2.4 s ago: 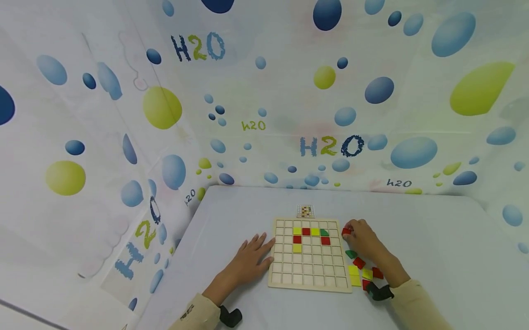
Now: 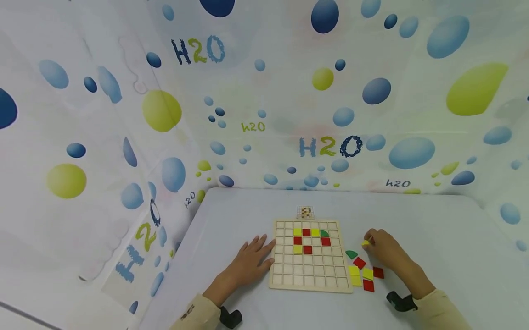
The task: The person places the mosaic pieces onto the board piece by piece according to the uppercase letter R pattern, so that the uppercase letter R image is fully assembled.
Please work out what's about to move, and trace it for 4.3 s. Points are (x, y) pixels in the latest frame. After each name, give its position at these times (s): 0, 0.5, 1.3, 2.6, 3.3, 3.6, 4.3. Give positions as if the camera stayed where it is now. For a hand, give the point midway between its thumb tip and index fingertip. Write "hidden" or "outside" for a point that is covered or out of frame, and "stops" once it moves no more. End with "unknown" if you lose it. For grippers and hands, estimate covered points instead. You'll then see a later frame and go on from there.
yellow square tile: (365, 243) (358, 239) (343, 236) (318, 248) stops
right hand: (358, 245) (351, 241) (334, 238) (310, 250) (309, 253) (310, 252) (341, 252)

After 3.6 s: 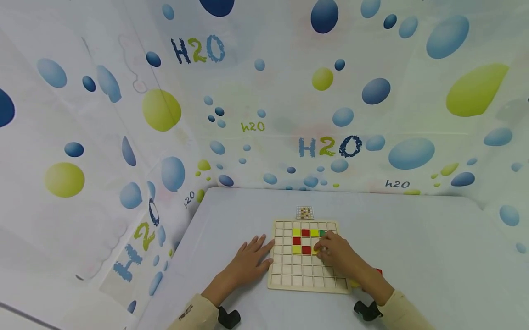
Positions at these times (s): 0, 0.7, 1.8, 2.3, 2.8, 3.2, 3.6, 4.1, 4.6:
green quarter-circle tile: (350, 254) (350, 254) (354, 244) (351, 250) (337, 242) (332, 244) (327, 248) stops
right hand: (310, 252) (340, 252) (344, 247) (341, 253) (328, 244) (321, 247) (318, 250) (320, 251) (345, 256)

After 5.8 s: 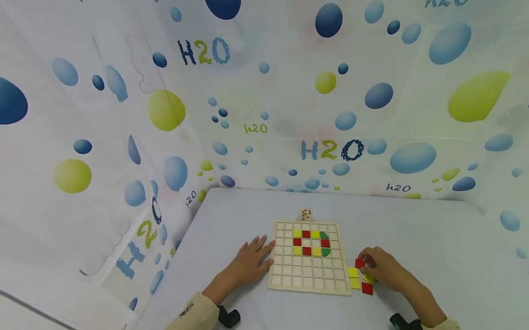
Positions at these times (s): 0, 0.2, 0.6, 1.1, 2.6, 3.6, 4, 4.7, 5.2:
red square tile: (360, 263) (360, 263) (360, 263) (360, 263) (353, 250) (347, 243) (326, 244) (299, 257) (297, 258)
yellow square tile: (368, 279) (369, 278) (369, 273) (371, 260) hidden hidden (370, 253) stops
right hand: (353, 265) (356, 266) (363, 266) (366, 259) (346, 252) (338, 246) (317, 247) (291, 260) (289, 261)

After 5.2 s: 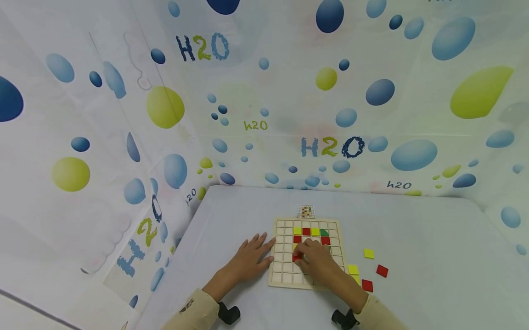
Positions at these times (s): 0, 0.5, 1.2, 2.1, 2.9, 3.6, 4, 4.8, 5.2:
yellow square tile: (369, 253) (369, 253) hidden (364, 249) (350, 246) (317, 253) (308, 257) stops
right hand: (288, 260) (289, 260) (333, 248) (354, 251) (340, 249) (306, 255) (299, 261) (317, 261) (346, 266)

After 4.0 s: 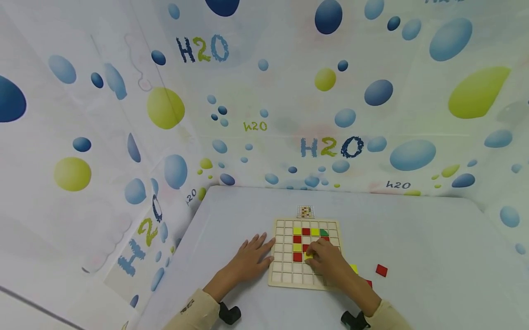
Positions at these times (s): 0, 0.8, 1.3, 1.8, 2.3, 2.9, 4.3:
yellow square tile: (354, 268) (354, 268) (354, 268) (353, 261) (350, 258) (335, 249) (296, 268)
right hand: (300, 260) (318, 260) (347, 264) (346, 263) (342, 259) (326, 251) (289, 269)

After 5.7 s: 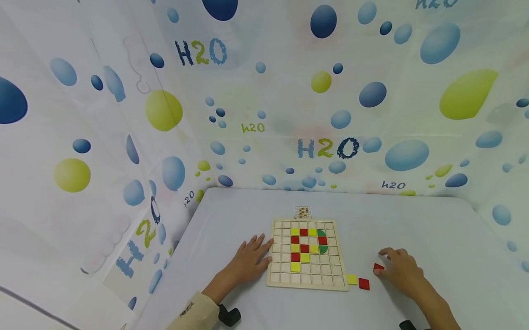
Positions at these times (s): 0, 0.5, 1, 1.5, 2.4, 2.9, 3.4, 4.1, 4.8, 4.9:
red square tile: (379, 268) (379, 264) (361, 257) (334, 259) (317, 262) (317, 261) (314, 266) stops
right hand: (367, 263) (370, 265) (352, 258) (325, 260) (307, 266) (308, 265) (305, 268) (310, 269) (358, 282) (356, 281)

